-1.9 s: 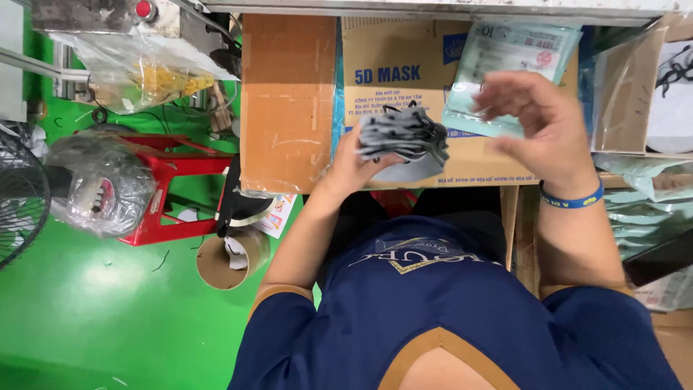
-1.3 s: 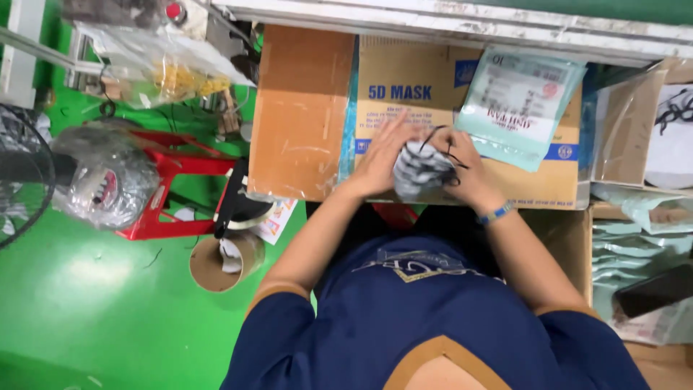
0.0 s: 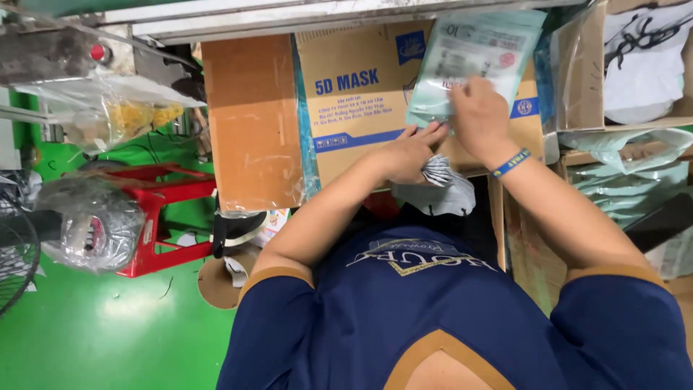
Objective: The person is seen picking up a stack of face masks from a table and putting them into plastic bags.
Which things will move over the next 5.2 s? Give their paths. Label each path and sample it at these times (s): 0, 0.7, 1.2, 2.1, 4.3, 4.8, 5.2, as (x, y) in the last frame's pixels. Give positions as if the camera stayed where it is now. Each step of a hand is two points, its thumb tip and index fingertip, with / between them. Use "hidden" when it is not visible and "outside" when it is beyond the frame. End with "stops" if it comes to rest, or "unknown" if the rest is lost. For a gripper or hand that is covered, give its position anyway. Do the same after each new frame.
stack of grey face masks: (435, 188) (429, 123) (459, 153) (462, 213) hidden hidden hidden
pale green printed plastic bag: (474, 67) (472, 116) (445, 158) (459, 208) hidden hidden hidden
stack of grey face masks: hidden hidden hidden hidden hidden (418, 71) (392, 140)
left hand: (436, 191)/(442, 167) (415, 131)/(416, 116) (425, 162)/(443, 155) (427, 188)/(426, 180) outside (404, 121)/(389, 86) (388, 149)/(387, 106)
right hand: (457, 103)/(456, 97) (439, 131)/(441, 91) (413, 207)/(402, 179) (481, 183)/(480, 178) (441, 62)/(437, 53) (432, 125)/(434, 92) (413, 154)/(416, 112)

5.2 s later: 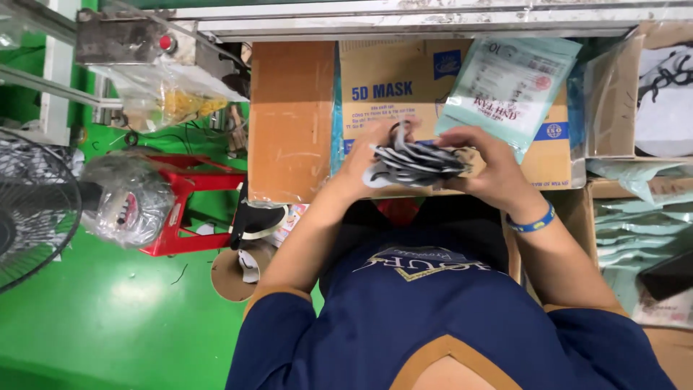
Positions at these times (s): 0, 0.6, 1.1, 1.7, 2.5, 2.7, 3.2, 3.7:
stack of grey face masks: (417, 160) (425, 169) (470, 146) (406, 160) (447, 148) (464, 119) (484, 173) (481, 216)
pale green printed plastic bag: (507, 95) (507, 95) (507, 95) (507, 95) (505, 146) (505, 103) (478, 175) (486, 206)
left hand: (412, 168)/(415, 128) (420, 169)/(420, 132) (438, 178)/(434, 137) (402, 157)/(406, 134) (433, 147)/(448, 129) (447, 125)/(449, 113) (465, 195)/(476, 185) (468, 190)/(471, 170)
right hand: (436, 176)/(444, 137) (436, 174)/(430, 137) (444, 175)/(444, 154) (490, 146)/(490, 130) (500, 126)/(486, 118) (464, 138)/(472, 102) (451, 202)/(452, 165) (493, 186)/(491, 176)

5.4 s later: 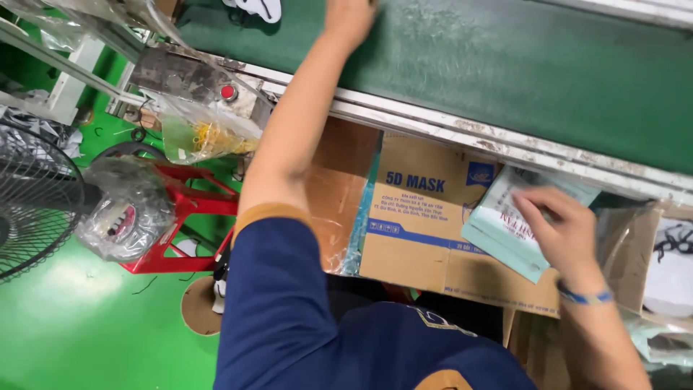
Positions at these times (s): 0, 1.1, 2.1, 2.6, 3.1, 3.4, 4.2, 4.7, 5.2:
stack of grey face masks: hidden (428, 234) (399, 217) (462, 277) (460, 228) (497, 214) (456, 303) (464, 314) (477, 315)
pale green printed plastic bag: (518, 222) (518, 222) (518, 222) (530, 205) (514, 265) (504, 244) (459, 331) (470, 346) (494, 349)
right hand: (522, 200)/(521, 190) (437, 255)/(448, 224) (494, 236)/(496, 221) (504, 216)/(510, 207) (506, 228)/(502, 211) (457, 248)/(467, 217) (478, 276)/(478, 272) (517, 290)/(517, 285) (522, 298)/(521, 295)

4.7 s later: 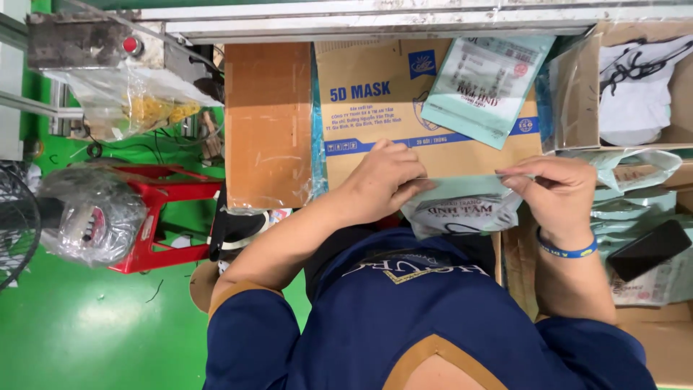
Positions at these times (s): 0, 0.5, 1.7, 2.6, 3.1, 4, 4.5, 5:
stack of grey face masks: (462, 214) (476, 211) (477, 212) hidden hidden hidden hidden hidden
pale green printed plastic bag: (461, 205) (477, 203) (478, 202) hidden hidden hidden hidden hidden
stack of grey face masks: hidden hidden outside outside outside (395, 94) (391, 102) (405, 108)
left hand: (428, 195)/(419, 187) (446, 193)/(435, 180) (426, 201)/(421, 191) outside unknown
right hand: (510, 177)/(509, 171) (516, 183)/(515, 180) (515, 186)/(508, 180) (612, 95)/(606, 79) (416, 49)/(422, 12) (429, 136)/(436, 93) (415, 161)/(434, 120) (457, 113)/(442, 113)

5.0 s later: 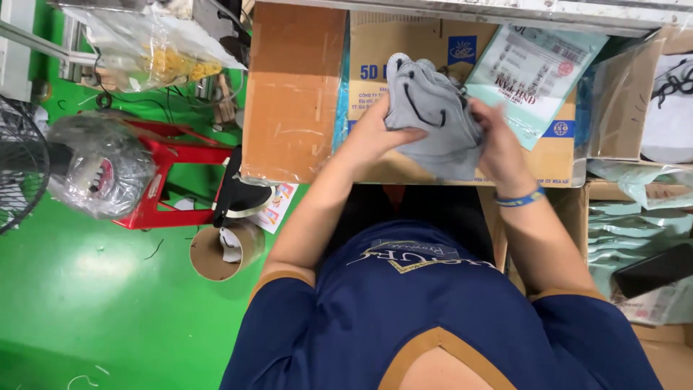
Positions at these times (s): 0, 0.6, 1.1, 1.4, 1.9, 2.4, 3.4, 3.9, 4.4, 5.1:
stack of grey face masks: (431, 117) (419, 147) (433, 141) (479, 141) (397, 128) (469, 179) (487, 140) (484, 204) (489, 206) (578, 241)
pale green printed plastic bag: (531, 78) (531, 78) (531, 78) (531, 78) (531, 78) (530, 72) (473, 142) (480, 191) (488, 195) (554, 226)
left hand: (420, 141)/(416, 97) (410, 173)/(409, 112) (412, 148)/(421, 110) (442, 170)/(443, 117) (391, 136)/(397, 120) (465, 175)/(473, 150) (451, 150)/(465, 142) (460, 172)/(460, 131) (468, 176)/(462, 169) (453, 197)/(441, 178)
right hand: (477, 121)/(460, 119) (425, 162)/(429, 132) (441, 165)/(433, 129) (451, 164)/(452, 140) (494, 126)/(495, 110) (503, 98)/(497, 86) (444, 177)/(445, 141) (481, 170)/(478, 162) (499, 177)/(493, 167) (564, 191)/(562, 178)

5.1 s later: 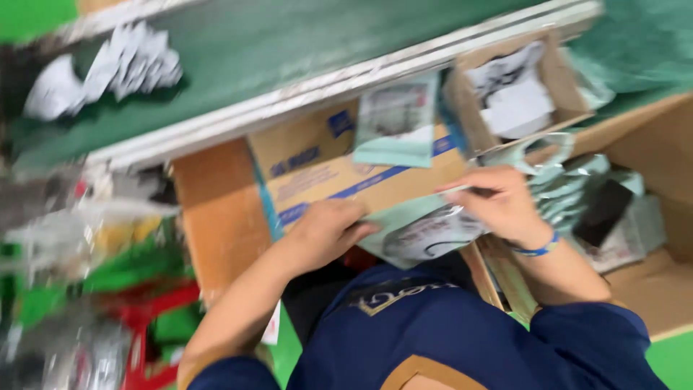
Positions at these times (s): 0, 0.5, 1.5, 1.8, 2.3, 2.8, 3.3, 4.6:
stack of grey face masks: (431, 233) (422, 244) hidden hidden hidden hidden hidden hidden
stack of grey face masks: (132, 63) (132, 63) (137, 65) (184, 47) (335, 165) (332, 202) (338, 210) (329, 203)
left hand: (373, 233)/(356, 222) (380, 235)/(366, 229) (169, 87)/(143, 53) (203, 44)/(191, 45) (341, 189)/(305, 135) (348, 215)/(330, 173) (355, 206)/(343, 176) (336, 201)/(336, 172)
right hand: (455, 192)/(449, 183) (453, 222)/(435, 197) (431, 134)/(418, 124) (333, 127)/(326, 105) (375, 180)/(369, 158) (365, 204)/(357, 180) (370, 207)/(357, 172) (404, 157)/(403, 153)

